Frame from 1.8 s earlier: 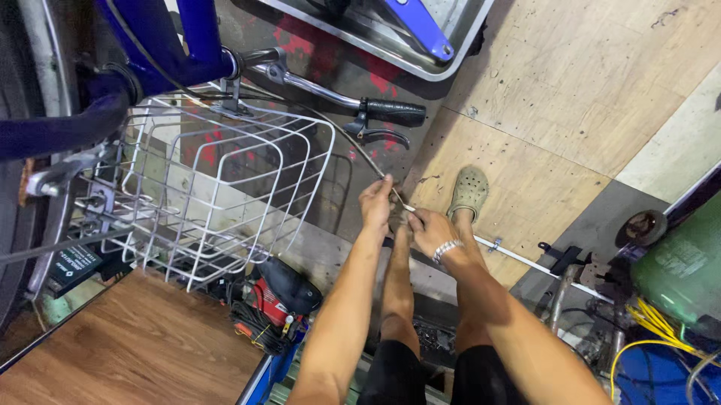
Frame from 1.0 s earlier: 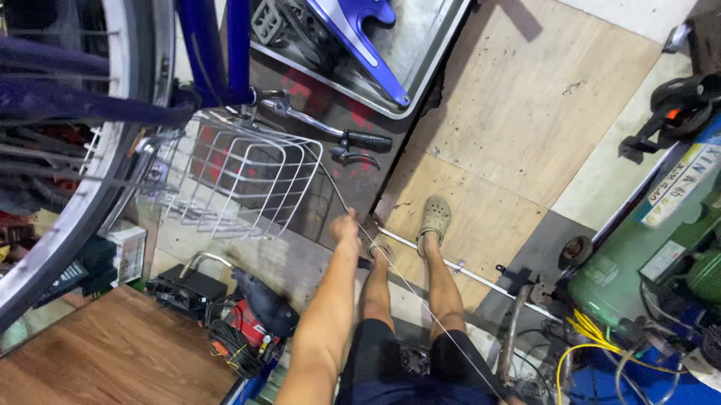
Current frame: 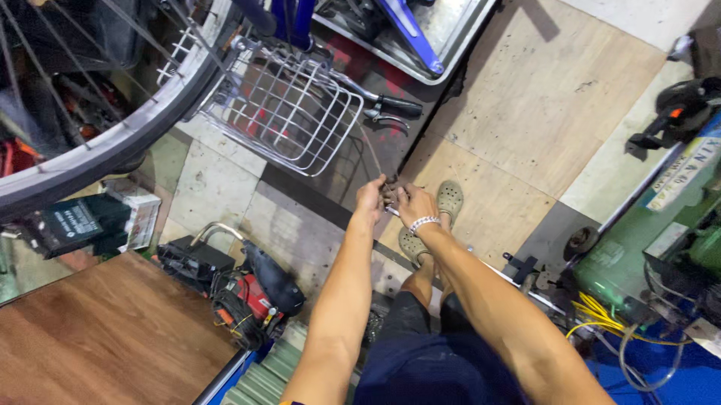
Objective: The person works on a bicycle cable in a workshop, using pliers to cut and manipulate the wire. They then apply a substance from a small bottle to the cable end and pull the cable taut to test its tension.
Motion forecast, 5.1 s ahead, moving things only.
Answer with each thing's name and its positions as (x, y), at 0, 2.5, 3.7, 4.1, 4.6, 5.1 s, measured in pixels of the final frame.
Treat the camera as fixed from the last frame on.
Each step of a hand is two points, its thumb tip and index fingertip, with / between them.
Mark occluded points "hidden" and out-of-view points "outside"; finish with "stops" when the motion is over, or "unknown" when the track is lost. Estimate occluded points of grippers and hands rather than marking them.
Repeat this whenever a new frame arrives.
thin steel cable wire: (394, 194) (584, 303) hidden (679, 183) (584, 199) (564, 204)
grey cable housing: (370, 146) (360, 142) (375, 130) stops
left hand: (386, 165)/(395, 172) (376, 152)/(378, 164) (500, 98)/(506, 106) (490, 167)/(494, 172) (491, 184)/(482, 182) (484, 182)/(482, 178)
right hand: (397, 188)/(401, 192) (598, 315)/(590, 309) (630, 206)/(617, 219) (704, 207)/(682, 224) (589, 218)/(580, 229) (569, 217)/(559, 220)

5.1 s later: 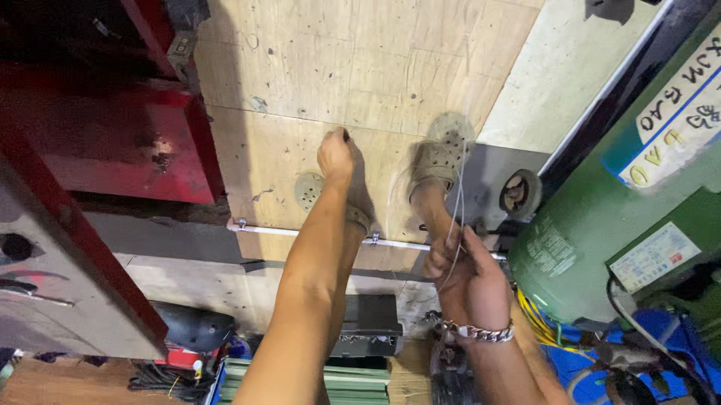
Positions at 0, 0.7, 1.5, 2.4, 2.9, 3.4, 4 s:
thin steel cable wire: (460, 202) (433, 276) hidden hidden hidden hidden hidden
left hand: (351, 133)/(346, 126) (446, 400)/(433, 307) unknown
right hand: (470, 231)/(453, 244) (477, 319)/(448, 287) unknown

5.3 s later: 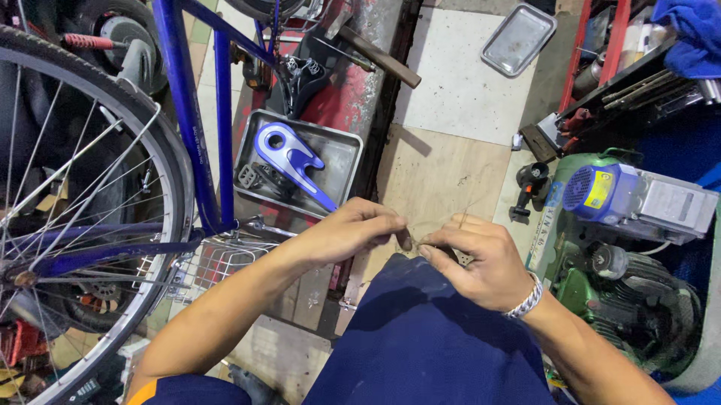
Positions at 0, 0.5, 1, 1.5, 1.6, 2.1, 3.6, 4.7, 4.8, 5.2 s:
thin steel cable wire: (419, 243) (479, 220) (430, 244) (434, 236) (435, 233) (438, 235) (433, 238) stops
left hand: (402, 226)/(405, 244) (414, 266)/(417, 263) (408, 246)/(409, 222) (399, 218)/(409, 212) (403, 219)/(412, 216) (415, 231)/(426, 218) (419, 244)/(419, 232) (423, 248)/(423, 235) stops
right hand: (427, 252)/(430, 246) (435, 260)/(438, 252) (445, 241)/(443, 255) (446, 242)/(441, 247) (448, 241)/(445, 245) (450, 242)/(449, 245) (445, 244)/(445, 246) (446, 243)/(442, 240) stops

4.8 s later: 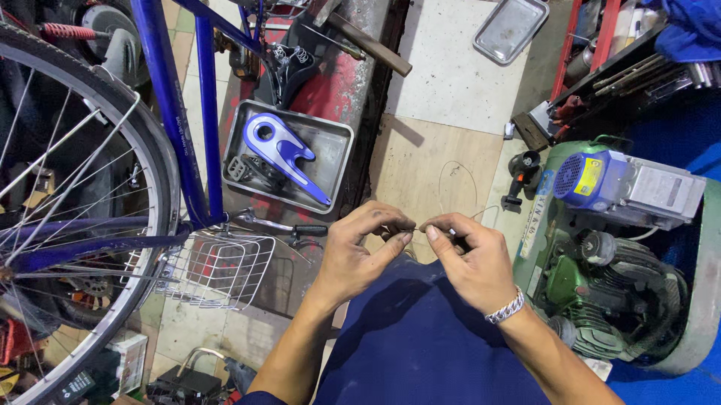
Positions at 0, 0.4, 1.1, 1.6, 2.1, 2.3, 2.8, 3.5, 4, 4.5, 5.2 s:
thin steel cable wire: (419, 230) (419, 231) (415, 226) (405, 214) (402, 146) (407, 78) outside outside hidden hidden hidden
left hand: (408, 236)/(408, 222) (408, 239)/(412, 226) (407, 234)/(406, 223) (386, 202)/(388, 199) (300, 94)/(314, 91) (346, 54)/(356, 51) outside outside outside outside outside
right hand: (431, 231)/(429, 228) (428, 232)/(426, 230) (423, 229)/(416, 225) (422, 223)/(422, 215) (450, 209)/(465, 198) (463, 201)/(475, 190) (506, 68)/(505, 54) outside outside unknown

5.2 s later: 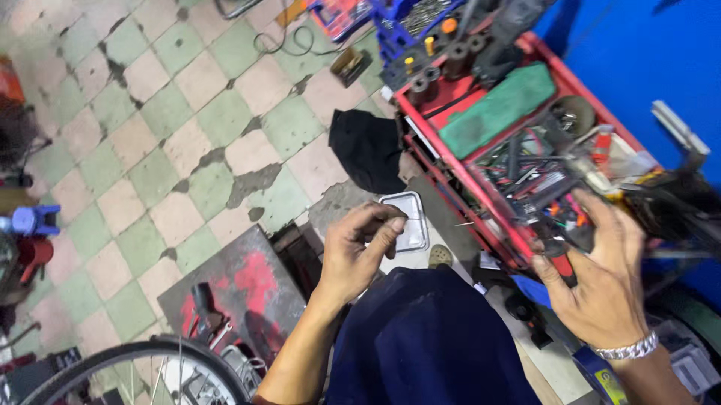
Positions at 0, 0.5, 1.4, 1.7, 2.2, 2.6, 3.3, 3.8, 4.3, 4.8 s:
thin steel cable wire: hidden (355, 243) (338, 248) (337, 267) (334, 285) (338, 256) (337, 251) (336, 272) (351, 330) (347, 299)
red and black pliers: (558, 239) (414, 228) (404, 242) (418, 274) (395, 296) (391, 249) (387, 251) (402, 282) (426, 333) (434, 318)
left hand: (400, 225)/(402, 222) (345, 249)/(347, 241) (327, 257)/(330, 247) (329, 275)/(328, 264) (324, 290)/(326, 279) (327, 258)/(333, 255) (327, 252)/(331, 250) (327, 280)/(326, 272) (331, 330)/(340, 321) (335, 304)/(337, 294)
right hand: (539, 257)/(551, 237) (468, 233)/(458, 216) (461, 260)/(455, 238) (458, 297)/(475, 291) (432, 316)/(445, 330) (452, 275)/(429, 239) (448, 279)/(436, 248) (434, 312)/(452, 306) (463, 328)/(480, 343) (477, 325)/(465, 344)

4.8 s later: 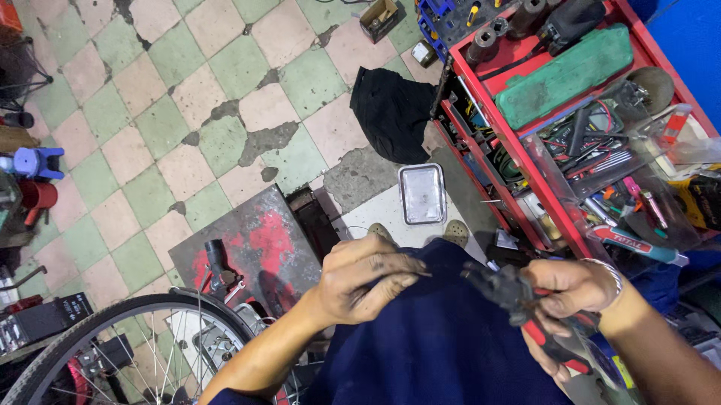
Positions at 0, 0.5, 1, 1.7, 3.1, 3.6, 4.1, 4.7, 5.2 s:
thin steel cable wire: (428, 273) (425, 255) hidden hidden (231, 81) outside outside outside outside
red and black pliers: (520, 300) (522, 255) (630, 210) (643, 189) hidden hidden hidden hidden hidden
left hand: (413, 277)/(417, 267) (417, 262)/(415, 249) (456, 242)/(455, 250) (493, 211)/(504, 217) (216, 88)/(216, 85) outside outside outside outside
right hand: (553, 309)/(530, 327) (523, 263)/(523, 289) (594, 225)/(605, 232) (526, 242)/(528, 222) (240, 82)/(242, 83) outside outside outside outside

